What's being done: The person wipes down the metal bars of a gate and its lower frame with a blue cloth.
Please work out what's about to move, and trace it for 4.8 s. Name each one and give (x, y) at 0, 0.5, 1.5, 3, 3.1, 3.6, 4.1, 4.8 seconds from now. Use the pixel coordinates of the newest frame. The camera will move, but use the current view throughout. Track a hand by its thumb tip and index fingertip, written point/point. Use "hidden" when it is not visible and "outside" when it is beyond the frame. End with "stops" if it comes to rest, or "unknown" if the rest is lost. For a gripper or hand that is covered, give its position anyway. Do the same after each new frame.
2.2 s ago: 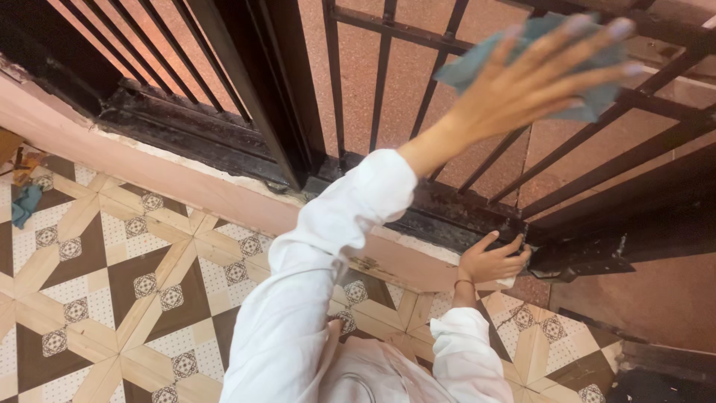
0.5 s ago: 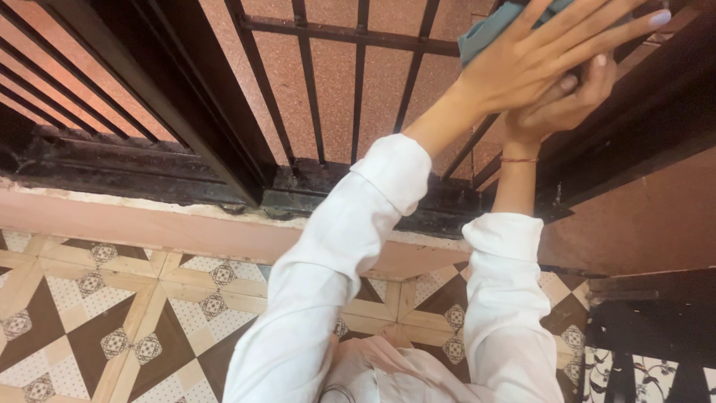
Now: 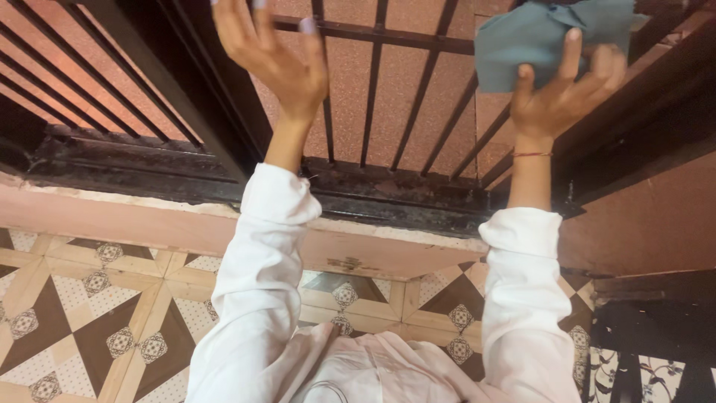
blue cleaning cloth: (552, 43) (567, 29) (340, 23) (472, 33) (521, 40) (596, 49) (404, 17) outside
left hand: (310, 15)/(262, 1) (265, 34)/outside (266, 43)/outside (304, 42)/outside (306, 41)/outside (316, 34)/(279, 20) (298, 41)/(271, 26) (283, 44)/(256, 11)
right hand: (523, 70)/(575, 36) (549, 51)/(554, 29) (337, 53)/(331, 29) (449, 39)/(448, 24) (503, 50)/(505, 37) (570, 59)/(578, 39) (354, 52)/(357, 17) (281, 15)/outside

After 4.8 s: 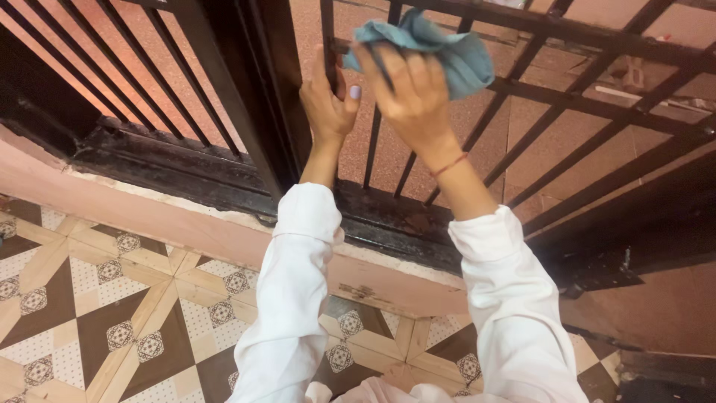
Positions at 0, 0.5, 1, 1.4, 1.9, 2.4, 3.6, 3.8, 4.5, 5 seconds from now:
blue cleaning cloth: (427, 52) (551, 85) (470, 69) (381, 47) (404, 41) (530, 80) (536, 87) (459, 64) (365, 49) (410, 51)
left hand: (359, 82)/(336, 48) (355, 82)/(338, 52) (357, 81)/(337, 48) (358, 77)/(340, 69) (357, 77)/(321, 38) (353, 80)/(342, 59) (371, 67)/(343, 62) (368, 64)/(341, 61) (359, 64)/(336, 59) (372, 67)/(338, 61)
right hand: (366, 58)/(355, 34) (503, 100)/(500, 77) (419, 98)/(438, 66) (360, 78)/(347, 38) (371, 66)/(354, 32) (488, 93)/(490, 76) (499, 106)/(501, 91) (431, 82)/(423, 62) (349, 83)/(336, 51) (389, 71)/(391, 57)

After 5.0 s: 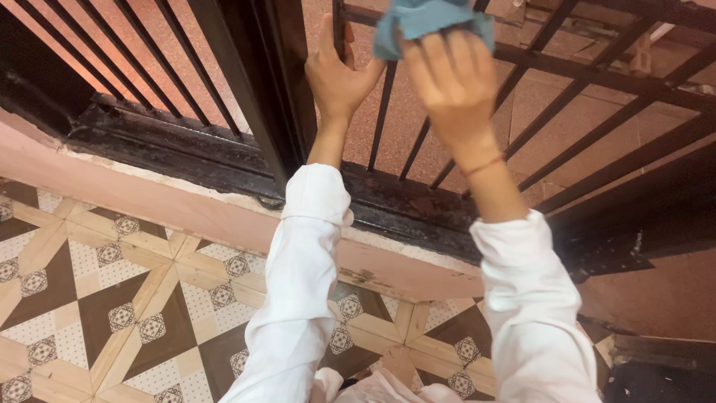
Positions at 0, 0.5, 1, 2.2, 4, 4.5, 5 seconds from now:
blue cleaning cloth: (432, 22) (578, 56) (678, 99) (568, 43) hidden outside outside
left hand: (387, 41)/(350, 34) (386, 37)/(354, 26) (386, 37)/(355, 29) (364, 43)/(348, 51) (359, 44)/(348, 52) (362, 49)/(349, 43) (408, 96)/(370, 33)
right hand: (408, 44)/(411, 28) (555, 77)/(566, 61) (681, 138)/(692, 100) (504, 78)/(523, 48) unknown

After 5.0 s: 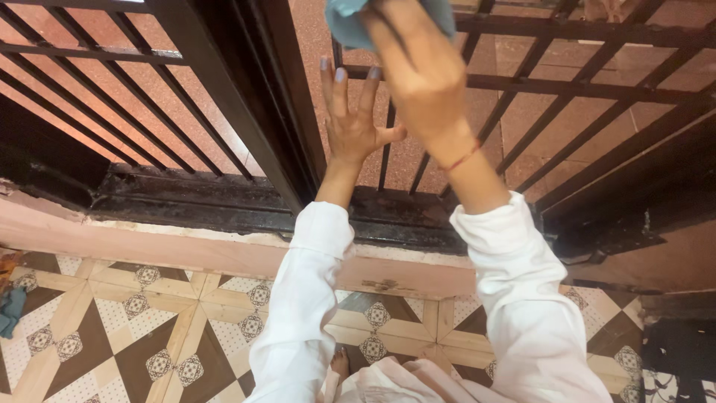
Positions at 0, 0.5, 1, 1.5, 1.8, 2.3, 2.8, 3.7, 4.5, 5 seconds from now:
blue cleaning cloth: (386, 17) (418, 15) (686, 41) outside (603, 24) (403, 4) (414, 4) (422, 13) (696, 43) (454, 29)
left hand: (416, 118)/(375, 71) (411, 102)/(381, 70) (397, 99)/(384, 73) (395, 98)/(380, 77) (394, 95)/(378, 69) (395, 97)/(377, 69) (390, 95)/(376, 67) (393, 96)/(393, 74) (393, 94)/(390, 72) (400, 102)/(392, 99)
right hand: (381, 35)/(370, 8) (402, 45)/(397, 22) (674, 82)/(676, 63) (671, 77)/(697, 43) (560, 63)/(587, 26) (398, 55)/(381, 21) (413, 37)/(416, 19) (431, 24)/outside (698, 65)/outside (451, 61)/(467, 2)

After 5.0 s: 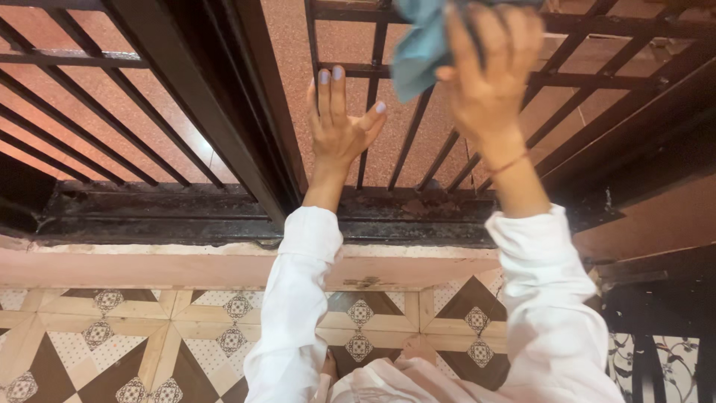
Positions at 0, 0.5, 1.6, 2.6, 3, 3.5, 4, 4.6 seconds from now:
blue cleaning cloth: (442, 34) (342, 19) (589, 35) (570, 21) (379, 8) outside (473, 14) (668, 51)
right hand: (440, 64)/(453, 7) (347, 34)/(340, 2) (607, 42)/(610, 29) (565, 36)/(567, 16) (368, 43)/(363, 5) (362, 36)/(355, 20) (462, 37)/(461, 17) (651, 85)/(671, 49)

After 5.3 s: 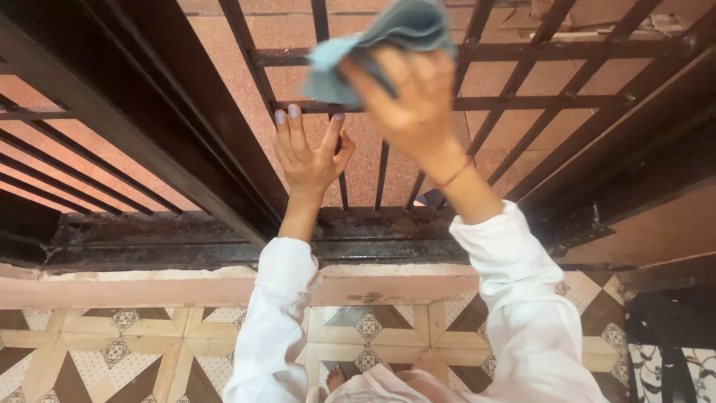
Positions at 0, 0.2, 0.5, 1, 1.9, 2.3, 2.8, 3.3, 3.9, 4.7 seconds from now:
blue cleaning cloth: (380, 50) (306, 33) (309, 29) (490, 37) (609, 34) (358, 58) (311, 31) (467, 38) (686, 58) (431, 83)
left hand: (341, 129)/(337, 112) (350, 131)/(330, 115) (350, 131)/(331, 115) (337, 132)/(336, 116) (334, 127)/(311, 112) (341, 128)/(316, 113) (351, 128)/(325, 113) (342, 131)/(322, 115) (340, 130)/(316, 112) (340, 130)/(314, 114)
right hand: (357, 76)/(342, 52) (294, 78)/(279, 40) (310, 73)/(287, 35) (477, 80)/(475, 53) (552, 76)/(563, 53) (342, 98)/(325, 63) (304, 78)/(289, 50) (466, 78)/(460, 56) (661, 88)/(681, 51) (376, 128)/(400, 81)

